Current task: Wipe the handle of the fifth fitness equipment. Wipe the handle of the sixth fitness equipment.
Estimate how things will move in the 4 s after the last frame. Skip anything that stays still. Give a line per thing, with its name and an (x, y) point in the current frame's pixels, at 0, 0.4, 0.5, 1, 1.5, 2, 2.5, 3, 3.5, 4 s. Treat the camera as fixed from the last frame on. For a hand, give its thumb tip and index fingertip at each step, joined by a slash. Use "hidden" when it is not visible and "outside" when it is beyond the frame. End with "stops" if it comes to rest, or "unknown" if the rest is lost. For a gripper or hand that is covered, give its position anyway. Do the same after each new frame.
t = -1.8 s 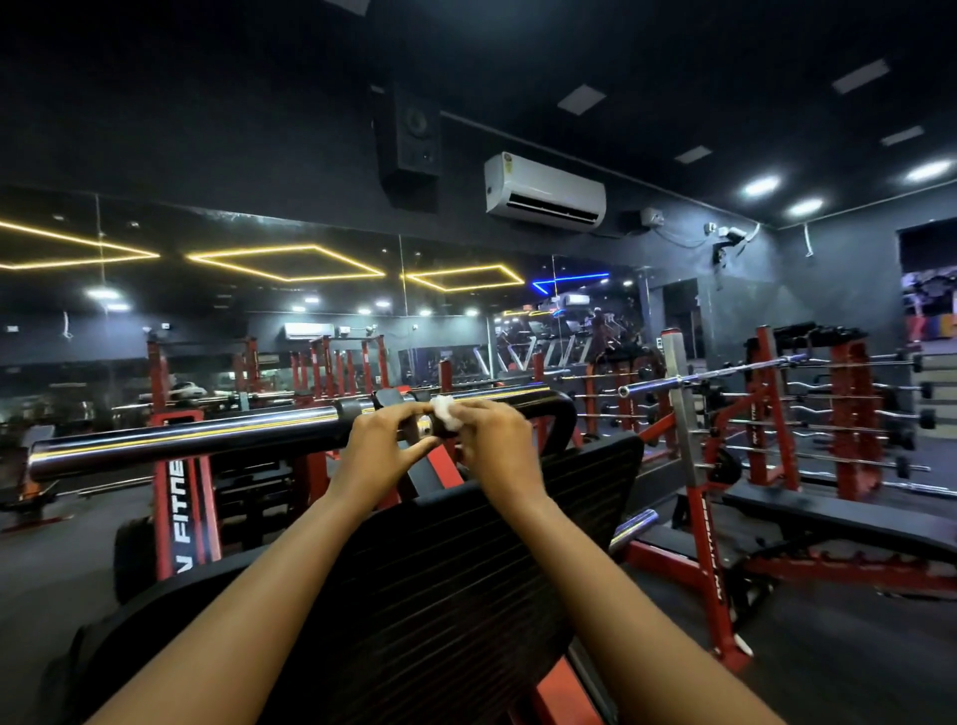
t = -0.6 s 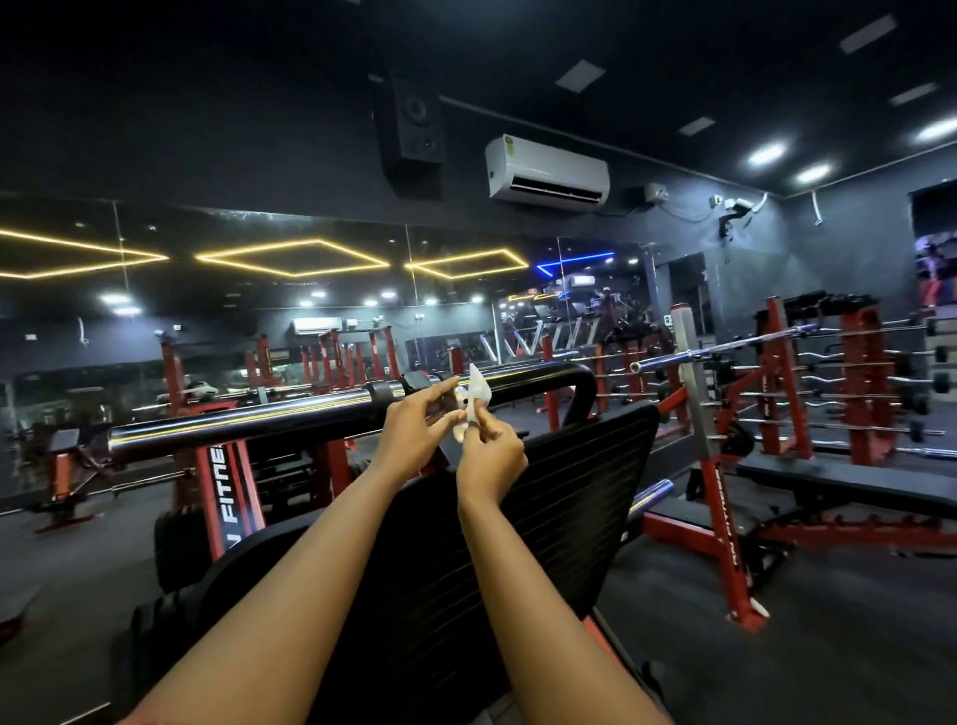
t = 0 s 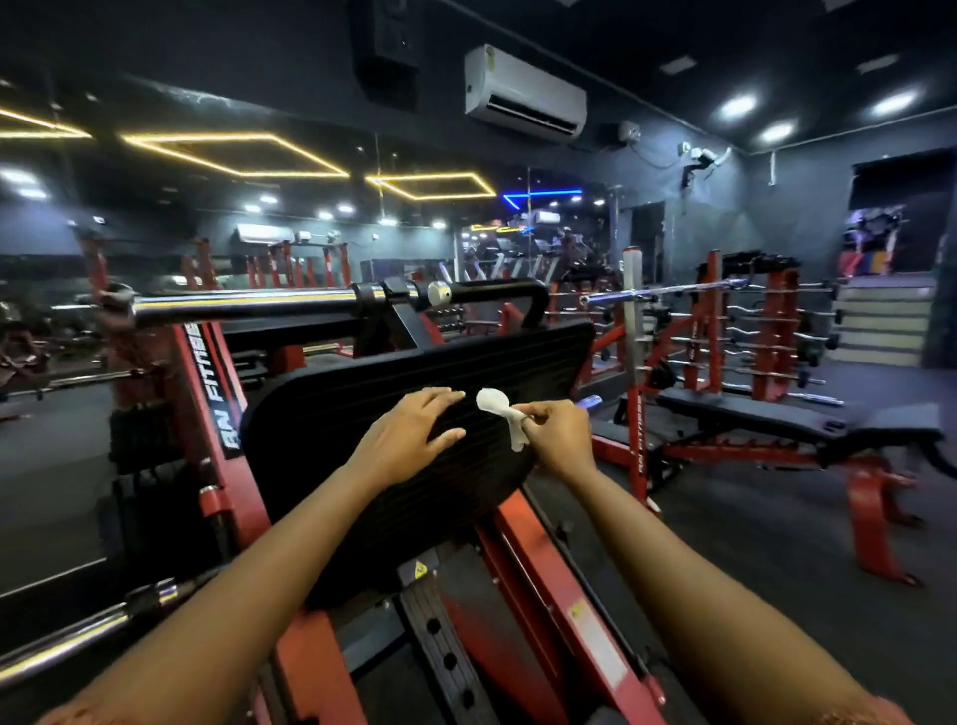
white wipe: (501, 410) (575, 557) (629, 652) hidden hidden hidden hidden hidden hidden hidden
left hand: (464, 433)/(464, 391) (520, 604)/(527, 538) (556, 692)/(566, 609) unknown
right hand: (529, 430)/(511, 420) (623, 600)/(598, 575) (681, 701)/(653, 666) unknown

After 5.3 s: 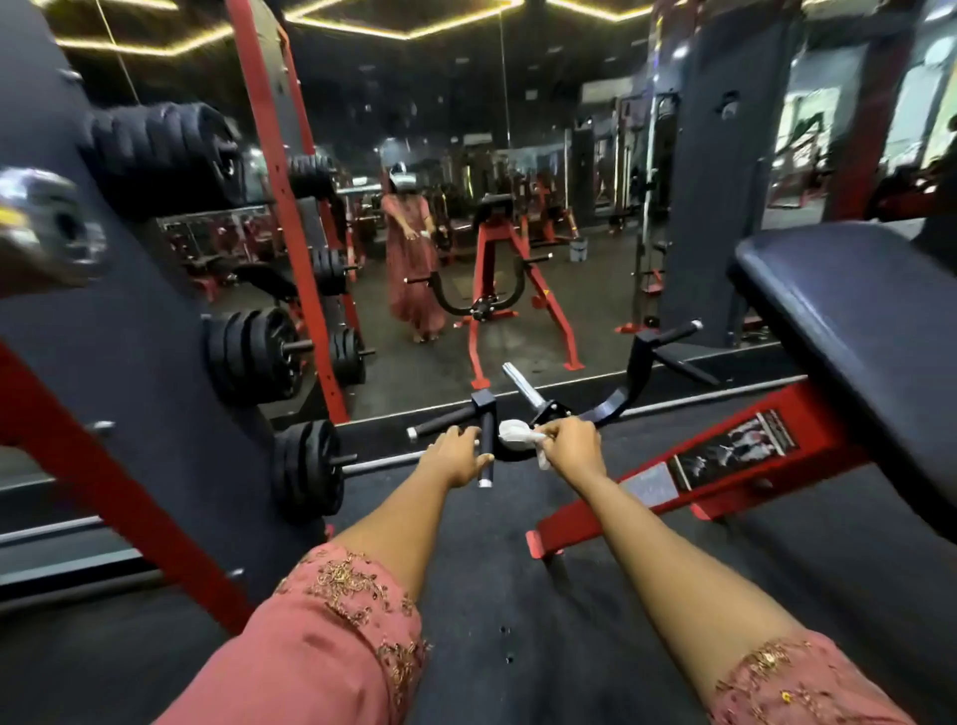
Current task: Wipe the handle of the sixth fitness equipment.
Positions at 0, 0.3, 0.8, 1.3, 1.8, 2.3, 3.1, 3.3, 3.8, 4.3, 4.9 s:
white wipe: (522, 437) (518, 413) (503, 429) (484, 428) (483, 426) (488, 464) (501, 452) (497, 434) (497, 446) (495, 489) (475, 420)
left hand: (491, 455)/(473, 429) (486, 437)/(471, 425) (484, 463)/(470, 465) (484, 486)/(475, 485) (484, 485)/(476, 482) (484, 481)/(478, 476) (488, 474)/(478, 464) (488, 473)/(478, 465) (487, 483)/(474, 474) stops
right hand: (543, 441)/(532, 434) (531, 416)/(521, 410) (505, 422)/(504, 429) (487, 429)/(482, 429) (482, 437)/(481, 437) (496, 474)/(483, 460) (503, 452)/(502, 437) (497, 443)/(497, 427) (496, 447)/(497, 437) (494, 485)/(491, 474) (480, 430)/(472, 430)

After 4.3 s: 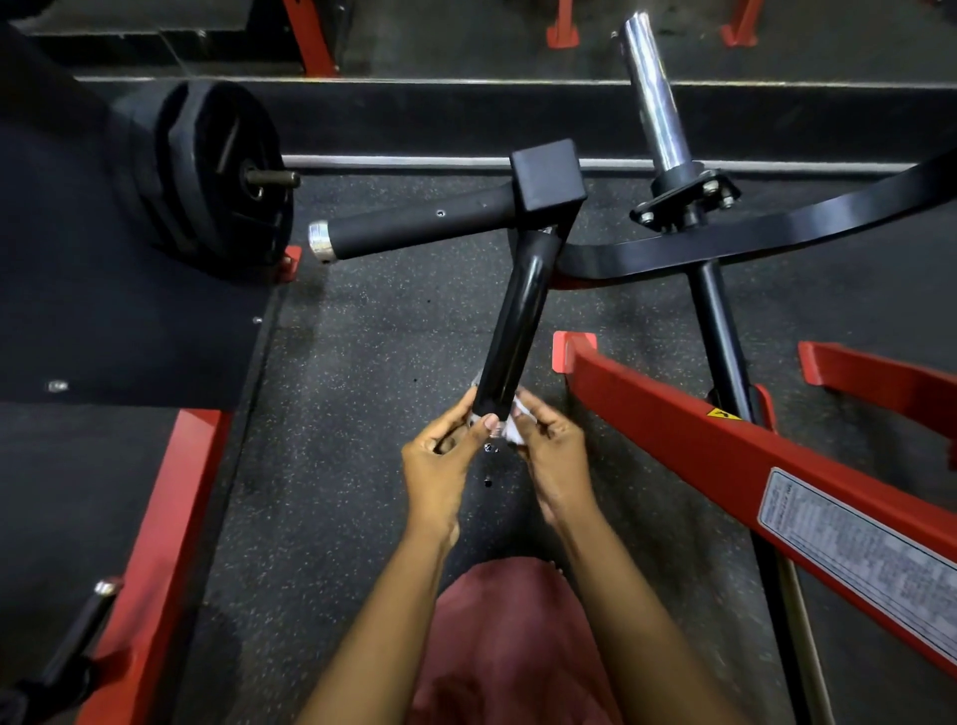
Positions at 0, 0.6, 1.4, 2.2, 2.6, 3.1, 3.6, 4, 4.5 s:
white wipe: (513, 422) (508, 255) (490, 335) (501, 317) (477, 394) (496, 387) (497, 269) (459, 219) (454, 196)
left hand: (495, 425)/(471, 387) (497, 423)/(475, 397) (497, 430)/(475, 407) (493, 431)/(474, 411) (487, 439)/(476, 413) (486, 437)/(475, 412) (338, 279)/(350, 278) (332, 230)/(337, 223) (333, 237)/(318, 202)
right hand: (513, 410)/(516, 378) (512, 298)/(493, 279) (478, 399)/(477, 389) (502, 367)/(490, 333) (493, 428)/(480, 392) (516, 448)/(490, 404) (505, 285)/(512, 236) (443, 226)/(449, 195) (475, 210)/(478, 172)

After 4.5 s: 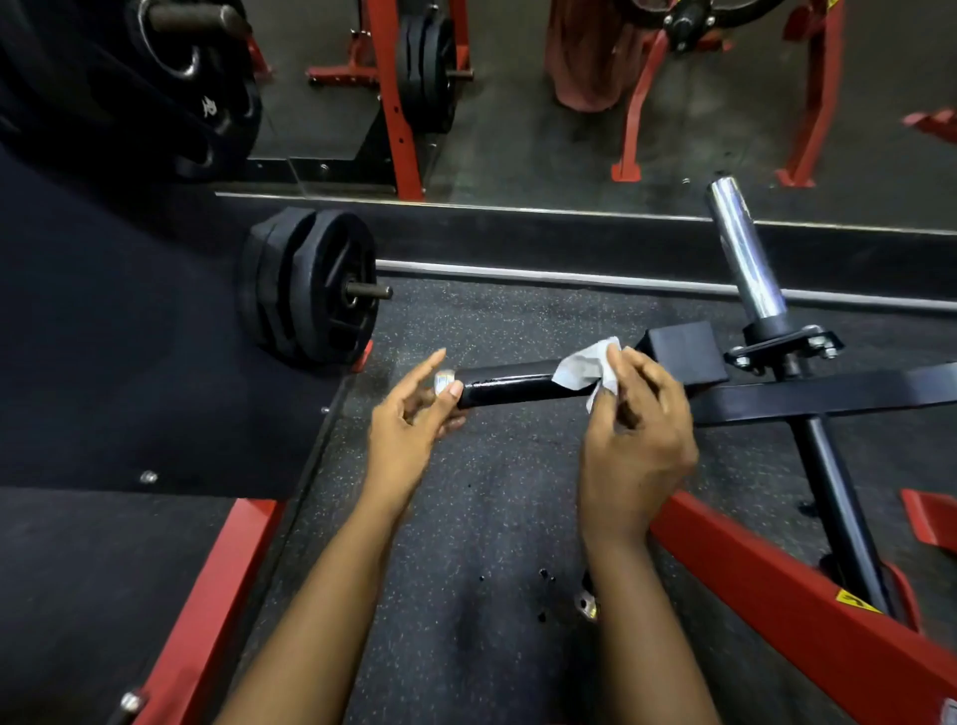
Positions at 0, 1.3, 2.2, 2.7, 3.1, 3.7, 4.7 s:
white wipe: (589, 368) (541, 438) (575, 350) (536, 352) (571, 348) (602, 363) (500, 399)
left hand: (456, 387)/(444, 352) (448, 412)/(451, 362) (450, 412)/(450, 366) (452, 412)/(448, 367) (450, 409)/(450, 365) (453, 415)/(450, 367) (441, 409)/(451, 366)
right hand: (609, 382)/(617, 348) (556, 452)/(577, 425) (577, 387)/(599, 334) (490, 358)/(486, 343) (576, 355)/(567, 333) (619, 406)/(620, 350) (508, 433)/(523, 389)

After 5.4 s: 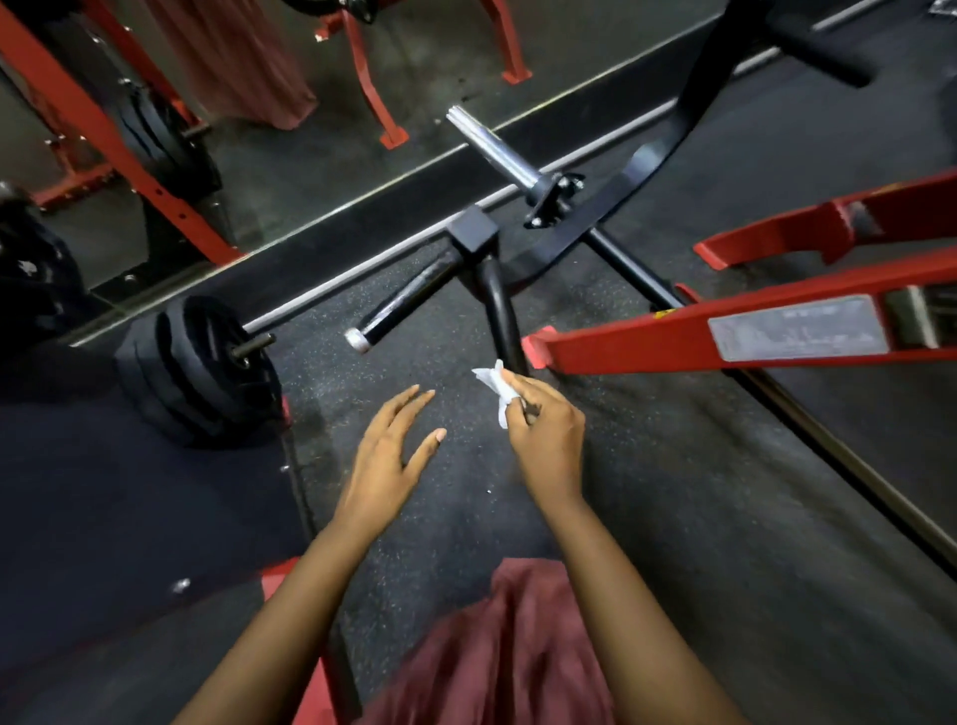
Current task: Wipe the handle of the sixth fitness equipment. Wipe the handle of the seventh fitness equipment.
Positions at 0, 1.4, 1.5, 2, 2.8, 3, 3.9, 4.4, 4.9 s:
white wipe: (498, 389) hidden hidden hidden hidden hidden hidden outside outside

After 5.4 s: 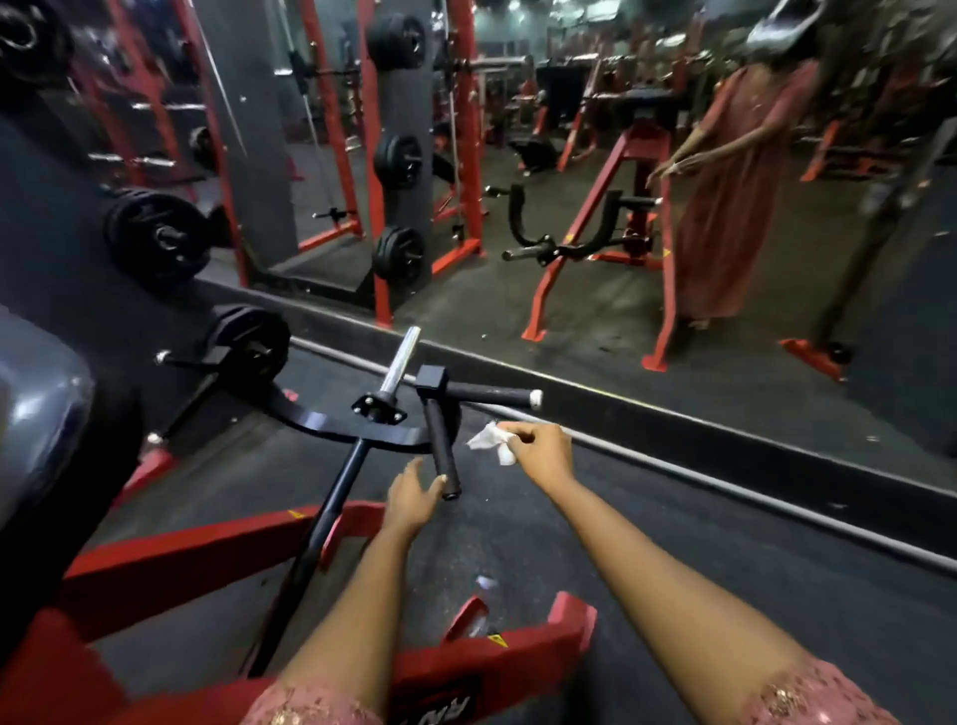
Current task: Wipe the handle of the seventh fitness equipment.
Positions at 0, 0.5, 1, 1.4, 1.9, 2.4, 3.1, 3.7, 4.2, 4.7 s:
white wipe: (492, 439) (460, 423) (433, 429) (430, 426) (438, 468) (438, 458) (452, 441) (452, 428) (463, 473) (463, 460)
left hand: (442, 478)/(418, 462) (452, 492)/(443, 490) stops
right hand: (511, 440)/(498, 430) (472, 416)/(456, 413) (440, 426)/(431, 421) (436, 423)/(429, 418) (449, 470)/(435, 464) (452, 462)/(441, 454) (457, 453)/(451, 439) (448, 442)/(442, 432) (458, 479)/(451, 470) (463, 455)/(456, 444)

